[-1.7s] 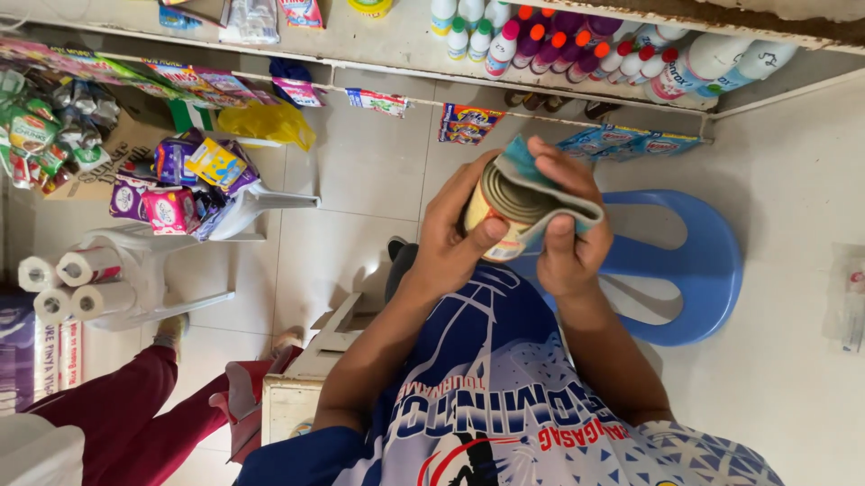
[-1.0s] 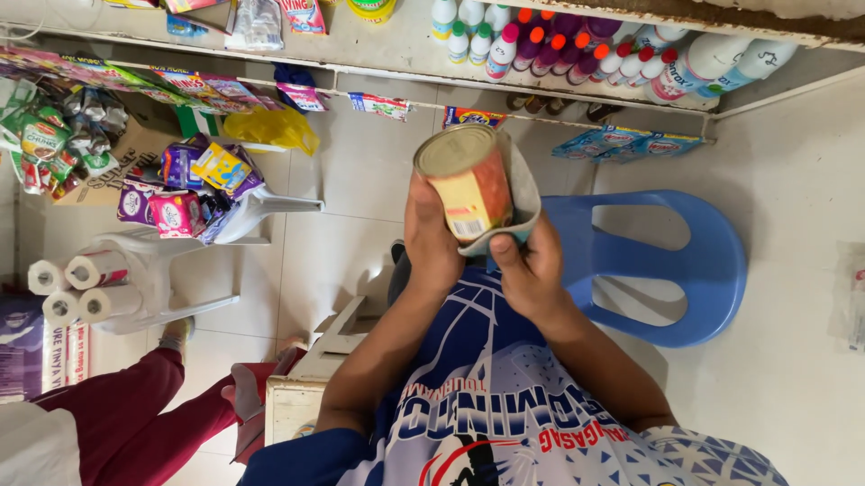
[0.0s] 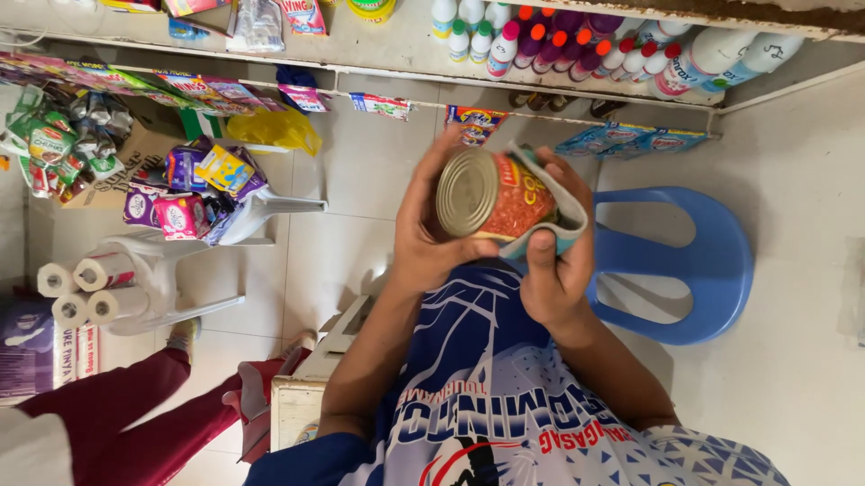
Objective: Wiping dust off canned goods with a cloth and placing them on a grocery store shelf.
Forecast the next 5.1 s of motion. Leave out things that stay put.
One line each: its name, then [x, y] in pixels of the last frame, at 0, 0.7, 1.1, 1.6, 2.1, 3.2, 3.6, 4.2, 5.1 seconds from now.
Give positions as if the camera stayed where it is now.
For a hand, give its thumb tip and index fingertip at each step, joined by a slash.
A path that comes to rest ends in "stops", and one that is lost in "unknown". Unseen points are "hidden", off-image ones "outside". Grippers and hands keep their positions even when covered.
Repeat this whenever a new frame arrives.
orange Holiday corned beef can: [495, 196] [475, 164] [475, 177] [469, 160] [461, 162] [473, 211] [472, 231] [479, 225] [509, 231]
teal and grey cloth: [554, 209] [532, 201] [526, 205] [539, 194] [489, 196] [517, 224] [519, 233] [516, 210] [568, 186]
left hand: [500, 252]/[450, 131] [487, 210]/[438, 122] [495, 228]/[438, 138] [460, 205]/[421, 116] [441, 178]/[445, 153] [497, 261]/[451, 162] [486, 294]/[461, 179] [464, 244]/[473, 171] [501, 243]/[497, 182]
right hand: [549, 231]/[553, 166] [551, 220]/[528, 209] [573, 169]/[517, 163] [555, 223]/[531, 206] [482, 256]/[493, 176] [497, 248]/[511, 167] [496, 255]/[489, 176] [542, 250]/[537, 144] [607, 215]/[565, 120]

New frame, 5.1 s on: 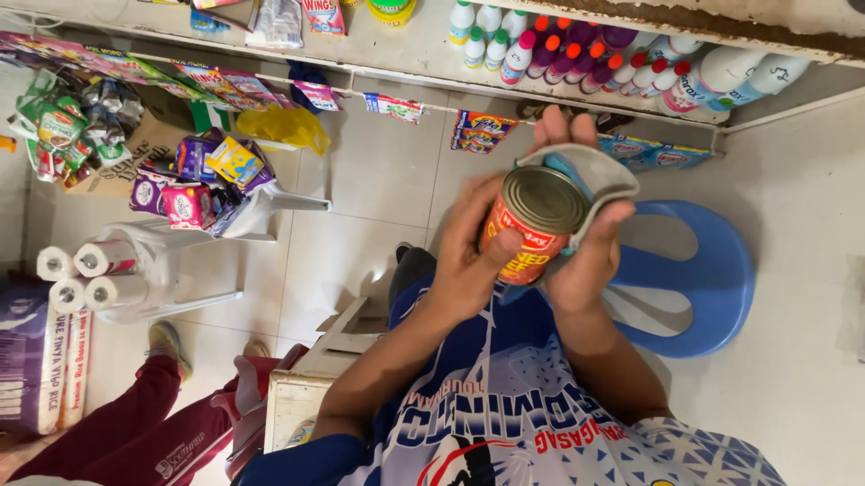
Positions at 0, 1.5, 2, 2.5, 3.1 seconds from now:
orange Holiday corned beef can: [532, 224] [541, 149] outside outside outside
teal and grey cloth: [592, 182] [585, 183] [595, 174] [586, 179] [602, 161]
left hand: [525, 234]/[522, 177] [546, 185]/[515, 109] outside outside outside
right hand: [631, 210]/[591, 120] [623, 163]/[572, 164] [645, 184]/[606, 158] [637, 181]/[594, 178] [649, 174]/[612, 164]

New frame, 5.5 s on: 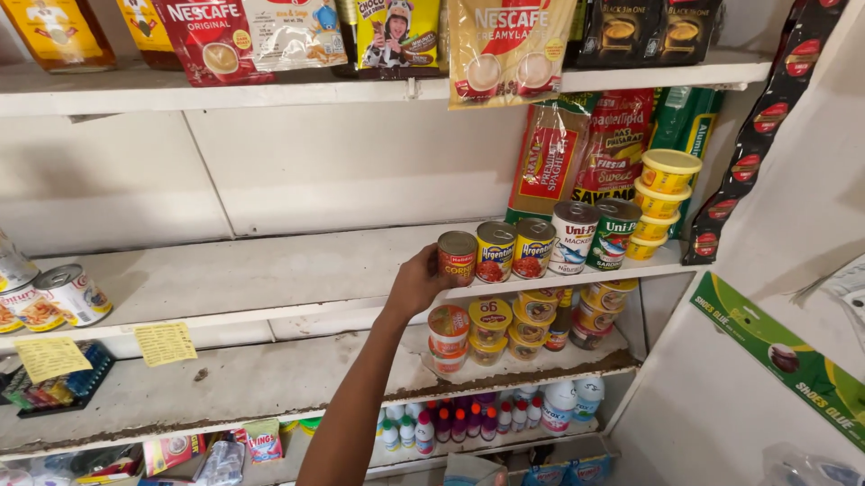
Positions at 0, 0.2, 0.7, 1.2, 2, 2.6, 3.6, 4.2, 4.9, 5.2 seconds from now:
teal and grey cloth: hidden hidden hidden outside outside outside outside outside outside [433, 482]
orange Holiday corned beef can: hidden hidden hidden hidden outside outside outside outside outside [405, 457]
left hand: [470, 283]/[444, 248] [471, 282]/[444, 247] [470, 283]/[441, 246] [454, 294]/[428, 259] outside outside outside outside outside outside/[417, 439]

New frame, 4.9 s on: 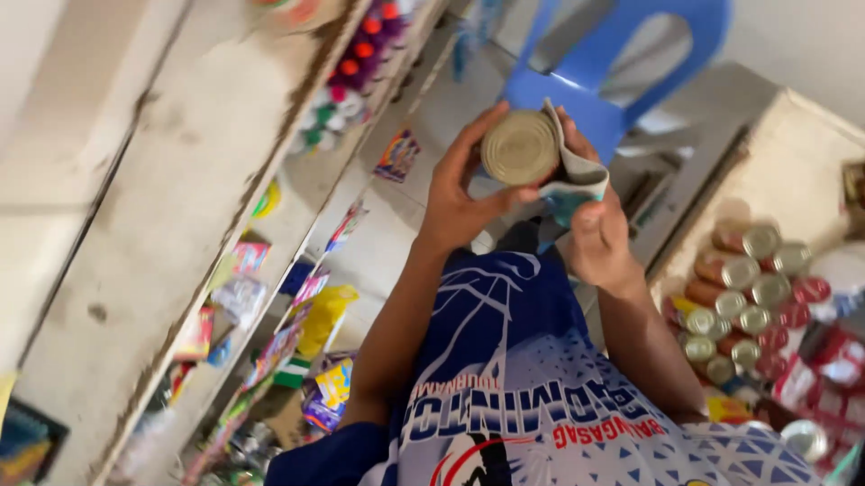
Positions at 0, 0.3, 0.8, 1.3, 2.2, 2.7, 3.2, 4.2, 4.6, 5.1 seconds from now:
teal and grey cloth: [574, 175] [435, 168] [358, 161] [430, 98] [471, 186] [461, 211] [433, 212] [419, 219] [424, 179] [415, 222]
orange Holiday corned beef can: [520, 149] [384, 180] [292, 159] [368, 74] [429, 213] [425, 276] [406, 294] [390, 286] [408, 264] [388, 287]
left hand: [543, 200]/[504, 110] [429, 220]/[370, 141] [343, 180]/[281, 137] [431, 91]/[338, 73] [482, 240]/[370, 193] [469, 296]/[374, 272] [439, 333]/[356, 315] [421, 322]/[342, 299] [428, 302]/[354, 277] [421, 304]/[349, 283]
right hand: [587, 207]/[562, 125] [430, 194]/[411, 134] [358, 222]/[322, 101] [426, 67]/[374, 26] [494, 204]/[421, 143] [472, 242]/[437, 201] [463, 213]/[409, 188] [452, 240]/[392, 196] [446, 177]/[399, 164] [458, 265]/[386, 200]

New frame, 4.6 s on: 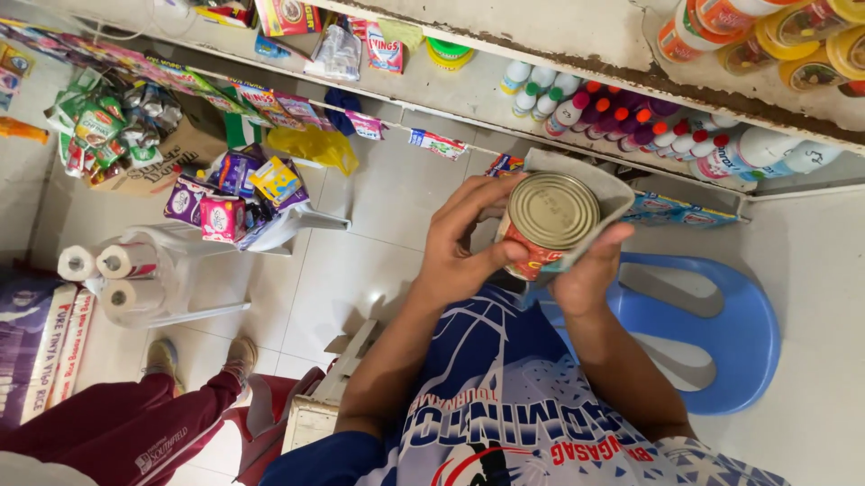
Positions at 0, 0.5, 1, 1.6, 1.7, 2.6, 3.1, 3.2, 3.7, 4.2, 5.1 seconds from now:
teal and grey cloth: [597, 209] [595, 215] [603, 220] [573, 253] [551, 253] [548, 246] [546, 252] [564, 255] [582, 249] [573, 249] [538, 224]
orange Holiday corned beef can: [547, 223] [550, 213] [552, 227] [533, 239] [522, 237] [517, 235] [515, 239] [521, 229] [520, 241] [522, 242] [505, 192]
left hand: [536, 254]/[522, 177] [535, 249]/[519, 175] [534, 261]/[521, 190] [552, 279]/[546, 191] [545, 267]/[536, 184] [543, 260]/[532, 188] [542, 263]/[530, 190] [542, 266]/[528, 187] [542, 279]/[527, 195] [539, 276]/[530, 199] [510, 212]/[480, 154]
right hand: [618, 228]/[596, 182] [582, 268]/[592, 182] [605, 258]/[602, 202] [589, 278]/[558, 211] [558, 276]/[537, 211] [547, 275]/[525, 203] [544, 291]/[515, 218] [571, 300]/[531, 221] [592, 287]/[548, 216] [581, 283]/[539, 208] [517, 250]/[550, 181]

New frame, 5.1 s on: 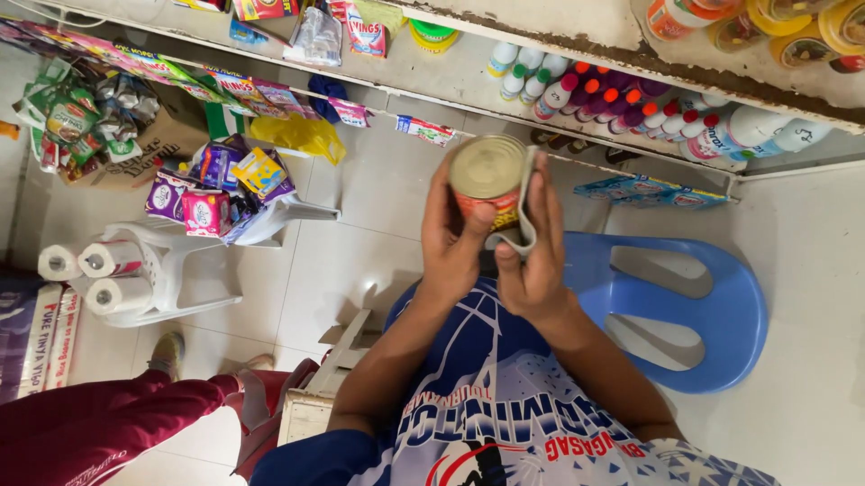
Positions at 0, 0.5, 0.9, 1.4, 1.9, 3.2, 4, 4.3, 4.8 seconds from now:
teal and grey cloth: [523, 216] [504, 218] [499, 233] [512, 234] [518, 233] [497, 237] [497, 242] [492, 258] [447, 245]
orange Holiday corned beef can: [489, 184] [467, 188] [465, 184] [474, 182] [477, 178] [479, 200] [499, 208] [497, 217] [406, 255]
left hand: [495, 205]/[462, 144] [502, 227]/[429, 153] [499, 227]/[427, 159] [503, 228]/[431, 157] [516, 221]/[439, 144] [482, 237]/[454, 157] [520, 258]/[479, 158] [457, 290]/[467, 163] [354, 280]/[377, 197]
right hand: [503, 244]/[534, 171] [531, 176]/[489, 170] [535, 181]/[475, 186] [551, 185]/[491, 189] [556, 193]/[509, 178] [525, 231]/[521, 157] [483, 246]/[536, 173] [518, 251]/[539, 168] [455, 252]/[425, 167]

